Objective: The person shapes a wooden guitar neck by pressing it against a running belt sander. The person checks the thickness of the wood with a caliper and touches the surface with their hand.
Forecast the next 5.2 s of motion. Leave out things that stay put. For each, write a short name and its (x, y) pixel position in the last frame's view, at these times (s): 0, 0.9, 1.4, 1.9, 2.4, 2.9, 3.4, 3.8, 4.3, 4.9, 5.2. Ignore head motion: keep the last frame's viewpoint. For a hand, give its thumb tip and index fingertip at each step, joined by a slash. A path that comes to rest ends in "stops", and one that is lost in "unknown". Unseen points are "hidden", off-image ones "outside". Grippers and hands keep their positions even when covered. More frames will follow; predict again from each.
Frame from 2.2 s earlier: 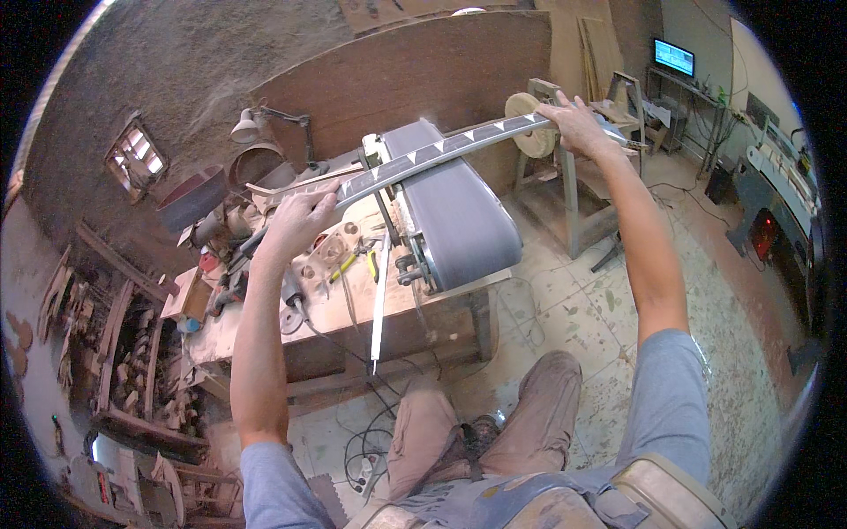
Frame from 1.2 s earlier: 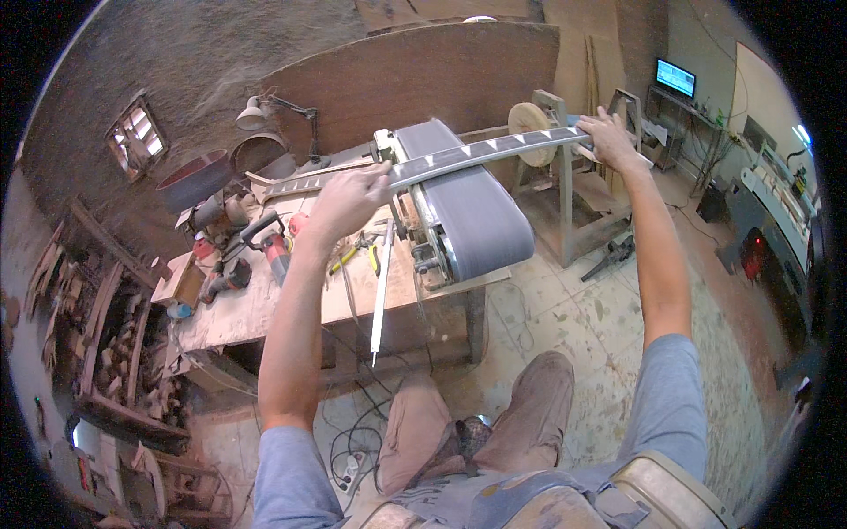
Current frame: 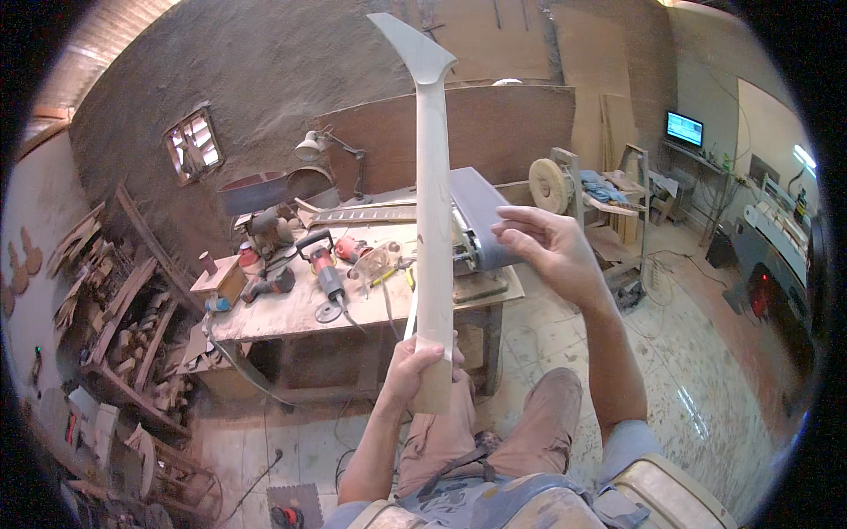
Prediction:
wooden guitar neck with inlaid dark fretboard: (434, 212) (572, 223) (636, 229) (722, 297) (689, 347) (639, 357) (616, 376) (581, 338) (546, 298) (537, 303) (536, 299)
left hand: (440, 347)/(451, 338) (558, 344)/(558, 318) (603, 344)/(611, 321) (636, 381)/(655, 354) (424, 397)/(464, 387) (496, 438)/(551, 399) (582, 368)/(598, 342) (551, 367)/(562, 349) (533, 339)/(544, 325) (531, 345)/(543, 335) (534, 342)/(547, 334)
right hand: (508, 236)/(502, 212) (591, 215)/(570, 206) (647, 245)/(631, 219) (727, 299)/(723, 281) (695, 343)/(681, 345) (649, 352)/(631, 358) (637, 352)/(604, 376) (709, 271)/(709, 227) (588, 190)/(613, 160) (552, 201)/(585, 169) (546, 190)/(578, 156)

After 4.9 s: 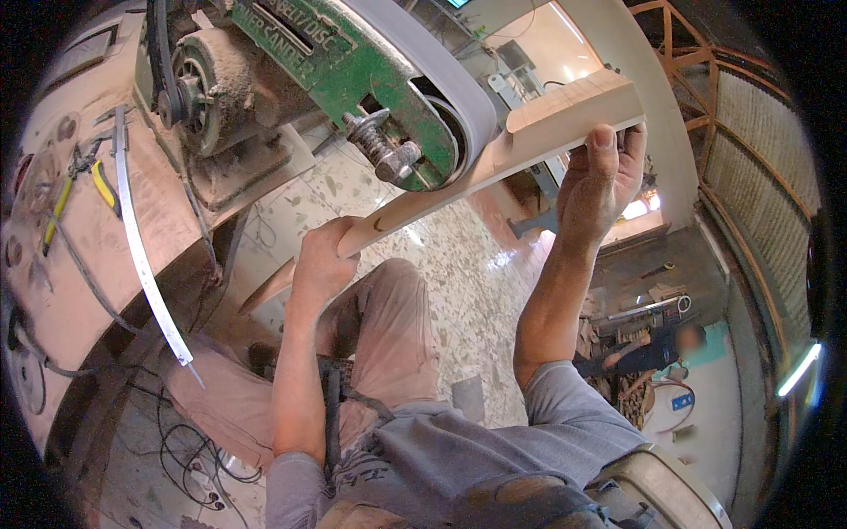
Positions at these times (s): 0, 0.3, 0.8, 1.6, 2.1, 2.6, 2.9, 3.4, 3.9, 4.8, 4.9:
wooden guitar neck with inlaid dark fretboard: (417, 205) (422, 201) (417, 205) (416, 206) (481, 222) (479, 237) (354, 277) (400, 248) (442, 195) (416, 226) (415, 225)
left hand: (350, 243)/(362, 224) (360, 240)/(372, 223) (359, 245)/(367, 231) (367, 249)/(367, 234) (386, 252)/(389, 230) (388, 283)/(403, 258) (311, 296)/(329, 279) (455, 288)/(492, 253) (465, 264)/(436, 249) (405, 269)/(384, 237) (404, 267)/(383, 236)
right hand: (606, 123)/(616, 92) (625, 116)/(634, 85) (589, 118)/(620, 85) (573, 112)/(611, 77) (647, 201)/(629, 154) (600, 213)/(585, 178) (498, 268)/(469, 248) (416, 350)/(383, 330) (462, 272)/(414, 276) (621, 71)/(582, 45) (618, 69)/(581, 44)

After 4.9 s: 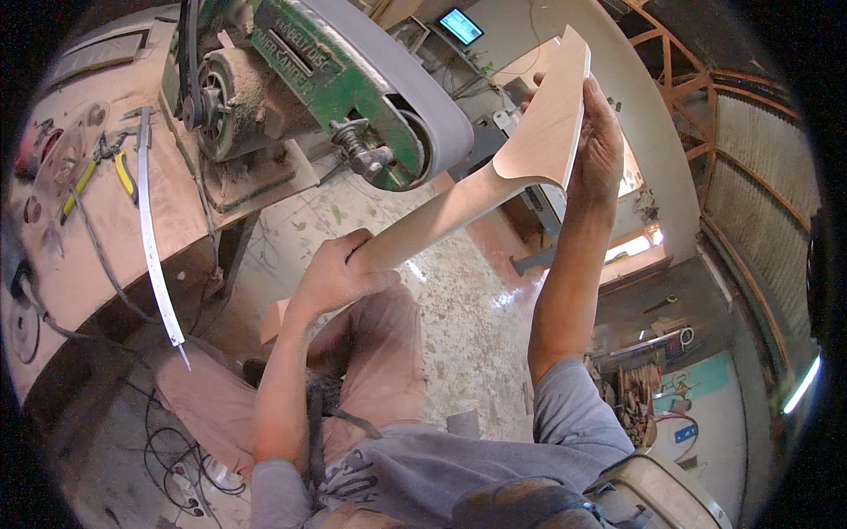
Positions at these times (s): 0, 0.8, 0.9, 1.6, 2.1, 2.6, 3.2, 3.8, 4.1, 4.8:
wooden guitar neck with inlaid dark fretboard: (404, 238) (392, 236) (395, 238) (396, 238) (417, 235) (453, 256) (455, 263) (461, 263) (453, 253) (382, 237)
left hand: (395, 282)/(377, 253) (385, 278)/(381, 248) (385, 278)/(384, 247) (391, 277)/(383, 242) (395, 252)/(423, 259) (444, 290)/(424, 243) (442, 294)/(427, 247) (453, 293)/(425, 245) (427, 281)/(410, 233) (369, 274)/(358, 228)
right hand: (592, 85)/(558, 66) (569, 62)/(537, 57) (569, 62)/(536, 61) (566, 61)/(539, 58) (558, 80)/(582, 103) (587, 164)/(560, 151) (553, 189)/(536, 170) (574, 189)/(535, 159) (594, 156)/(556, 125) (568, 85)/(525, 69)

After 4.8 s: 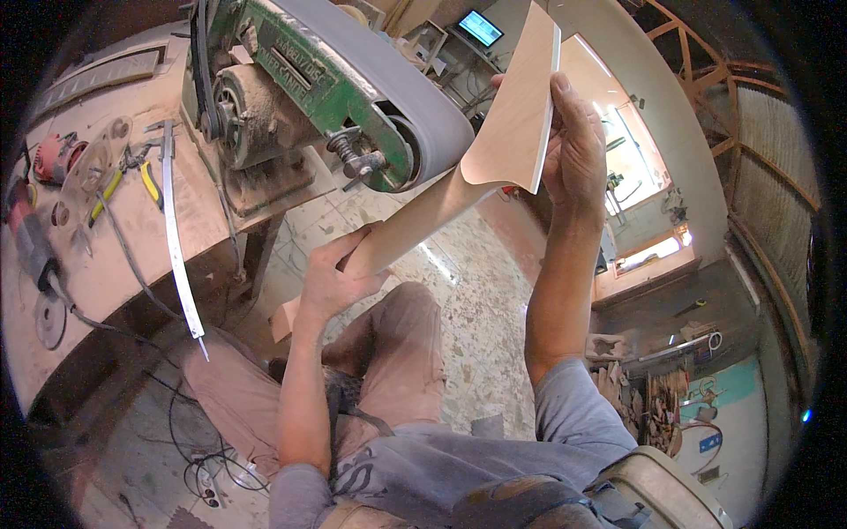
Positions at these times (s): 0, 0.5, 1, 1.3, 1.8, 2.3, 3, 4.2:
wooden guitar neck with inlaid dark fretboard: (390, 238) (391, 244) (395, 238) (403, 240) (426, 252) (518, 264) (607, 286) (561, 94)
left hand: (383, 274)/(373, 230) (388, 282)/(380, 235) (393, 272)/(393, 246) (398, 268)/(408, 247) (421, 269)/(436, 277) (503, 291)/(501, 248) (506, 258)/(512, 213) (469, 262)/(438, 225)
right hand: (562, 78)/(522, 67) (556, 73)/(519, 67) (558, 58)/(529, 70) (560, 61)/(541, 77) (567, 88)/(566, 105) (565, 221)/(530, 205) (574, 293)/(585, 283) (631, 55)/(561, 23)

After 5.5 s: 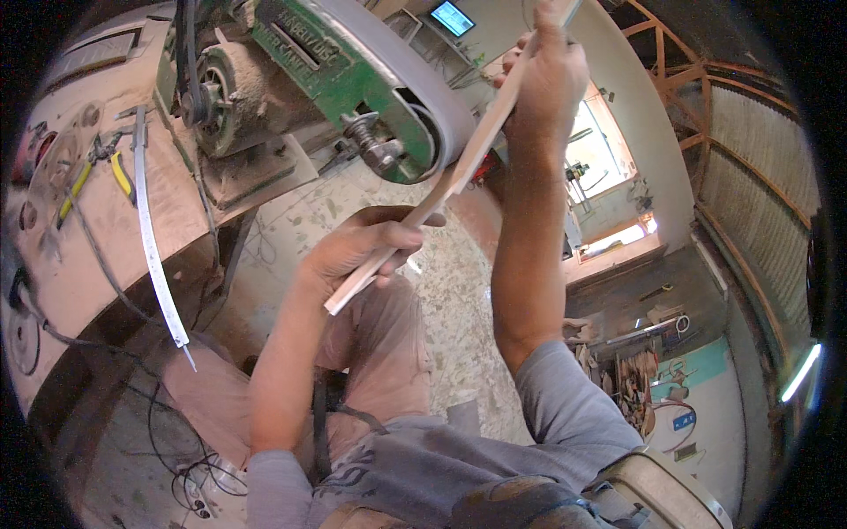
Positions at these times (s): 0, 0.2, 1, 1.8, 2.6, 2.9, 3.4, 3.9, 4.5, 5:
wooden guitar neck with inlaid dark fretboard: (516, 82) (518, 115) (541, 205) (490, 78) (372, 71) (374, 65) (371, 73) (379, 74) (386, 72) (395, 61)
left hand: (418, 235)/(434, 227) (420, 265)/(414, 243) (460, 276)/(425, 244) outside (139, 75)/(72, 131) (153, 127)/(176, 42) (203, 114)/(223, 75) (224, 121)/(233, 76) (246, 114)/(244, 72) (293, 66)/(254, 41)
right hand: (548, 8)/(526, 30) (551, 77)/(525, 84) (575, 186)/(535, 168) (495, 148)/(481, 115) (469, 102)/(457, 84) (469, 92)/(467, 72) (471, 91)/(462, 76) (463, 88)/(463, 69) (466, 85)/(463, 70) (466, 81)/(472, 63)

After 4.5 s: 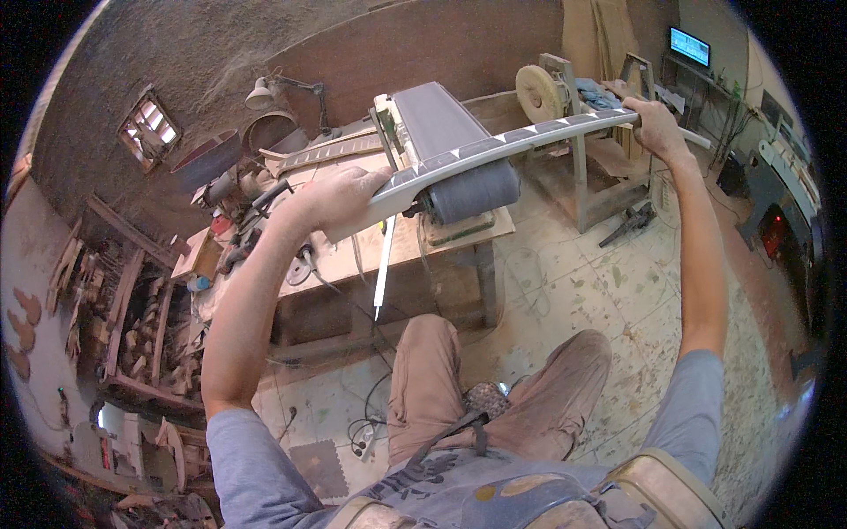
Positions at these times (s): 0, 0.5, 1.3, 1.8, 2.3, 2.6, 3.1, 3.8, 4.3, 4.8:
wooden guitar neck with inlaid dark fretboard: (503, 143) (499, 134) (480, 148) (453, 156) (437, 151) (414, 171) (400, 166) (376, 187) (363, 181) (455, 148)
left hand: (375, 197)/(385, 176) (384, 175)/(372, 166) (351, 192)/(362, 175) (308, 206)/(313, 216) (279, 203)/(272, 213) (261, 230)/(264, 246) (249, 222)/(246, 232) (236, 235)/(236, 255) (230, 221)/(226, 236) (322, 182)/(313, 189)
right hand: (639, 120)/(627, 105) (636, 115)/(625, 94) (639, 138)/(618, 111) (606, 138)/(588, 115) (581, 126)/(569, 96) (574, 147)/(555, 125) (550, 140)/(531, 107) (541, 159)/(520, 137) (536, 143)/(519, 118) (606, 129)/(592, 97)

